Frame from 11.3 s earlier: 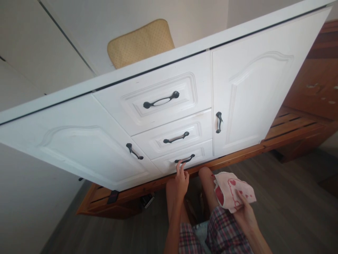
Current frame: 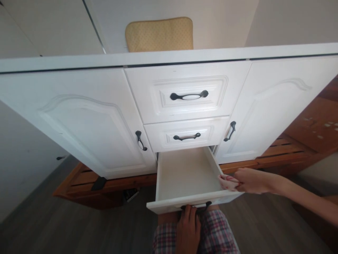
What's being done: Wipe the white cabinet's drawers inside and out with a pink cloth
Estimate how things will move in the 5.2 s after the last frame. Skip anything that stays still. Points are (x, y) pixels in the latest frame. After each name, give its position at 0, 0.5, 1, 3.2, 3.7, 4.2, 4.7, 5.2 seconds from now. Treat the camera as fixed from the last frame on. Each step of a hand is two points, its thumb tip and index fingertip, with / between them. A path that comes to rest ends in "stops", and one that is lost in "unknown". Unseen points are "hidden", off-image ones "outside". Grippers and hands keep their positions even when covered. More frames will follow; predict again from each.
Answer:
pink patterned cloth: (229, 183) (275, 191) hidden hidden (264, 198) (263, 181) (266, 192) (272, 200)
white drawer with black handle: (196, 204) (192, 185) (187, 161) (186, 159) (189, 172) (194, 188) (190, 178) (186, 160)
left hand: (193, 217)/(196, 207) (190, 197)/(192, 188) (187, 170)/(188, 164) (186, 174)/(186, 161) (188, 179)/(190, 174) (191, 201)/(194, 192) (187, 185)/(192, 183) (184, 163)/(188, 164)
right hand: (235, 188)/(240, 185) (267, 177)/(273, 176) unknown

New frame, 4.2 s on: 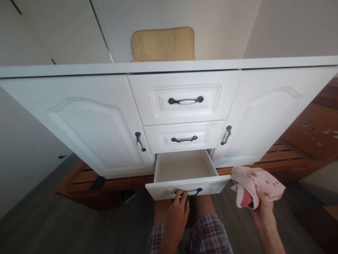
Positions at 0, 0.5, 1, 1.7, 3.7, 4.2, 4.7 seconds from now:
pink patterned cloth: (256, 186) (259, 196) (265, 205) (255, 207) (165, 150) (165, 157) (179, 165)
white drawer with black handle: (189, 190) (186, 181) (183, 162) (186, 161) hidden hidden hidden
white drawer with black handle: (184, 138) (184, 138) (184, 138) (184, 138) hidden hidden (201, 190)
left hand: (186, 203)/(189, 194) (182, 187)/(188, 185) (180, 165)/(185, 166) (182, 145)/(185, 139) unknown
right hand: (254, 185)/(255, 179) (259, 194)/(256, 189) (266, 203)/(262, 198) (258, 206)/(253, 199) (165, 165)/(159, 150) (165, 171)/(155, 155) (188, 177)/(172, 170)

